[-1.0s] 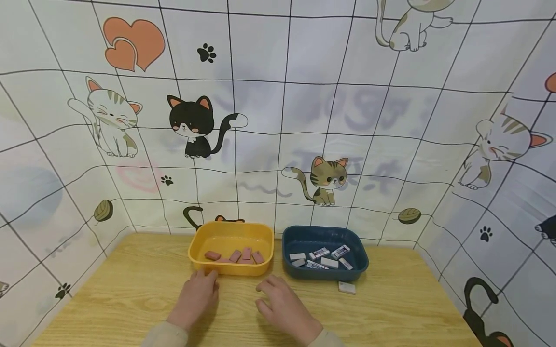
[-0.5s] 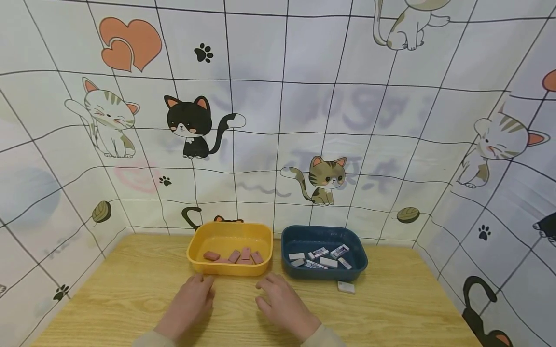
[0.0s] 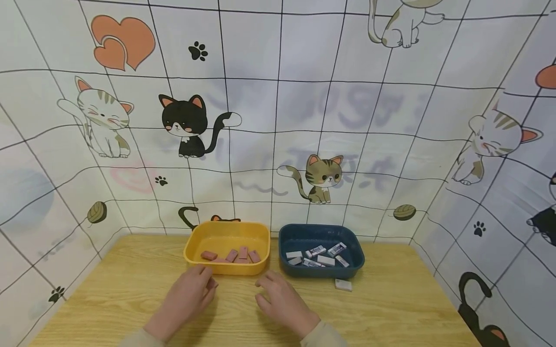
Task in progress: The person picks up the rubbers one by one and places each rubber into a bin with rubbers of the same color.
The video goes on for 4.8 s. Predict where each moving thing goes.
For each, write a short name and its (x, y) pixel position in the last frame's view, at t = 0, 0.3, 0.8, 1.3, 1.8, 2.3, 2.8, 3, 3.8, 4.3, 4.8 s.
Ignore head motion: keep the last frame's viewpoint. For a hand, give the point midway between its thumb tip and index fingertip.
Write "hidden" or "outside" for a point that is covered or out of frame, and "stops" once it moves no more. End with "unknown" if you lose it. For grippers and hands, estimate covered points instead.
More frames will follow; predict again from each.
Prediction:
left hand: (216, 285) (220, 274) (221, 262) (225, 253) (227, 249) (228, 251) (228, 250) (228, 249) (241, 249) (244, 255) (256, 265)
right hand: (260, 291) (262, 289) (265, 284) (266, 283) (268, 283) (272, 285) (275, 287) (279, 287) (303, 284) (317, 285) (328, 286)

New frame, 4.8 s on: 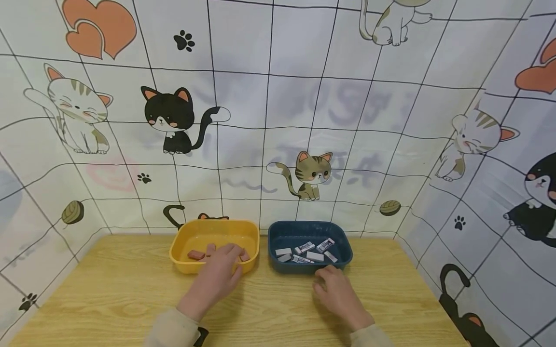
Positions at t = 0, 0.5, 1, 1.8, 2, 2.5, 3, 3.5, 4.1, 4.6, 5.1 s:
white eraser: hidden hidden (328, 279) (328, 280) (329, 282) (324, 282) (320, 282) (314, 283) (308, 260) (297, 246) hidden
left hand: (246, 264) (255, 271) (269, 283) (288, 297) (289, 299) (290, 300) (289, 300) (286, 295) (283, 288) stops
right hand: (318, 281) (328, 279) (330, 283) (330, 286) (331, 290) (336, 296) (331, 298) (321, 285) (314, 263) (304, 246) (296, 241)

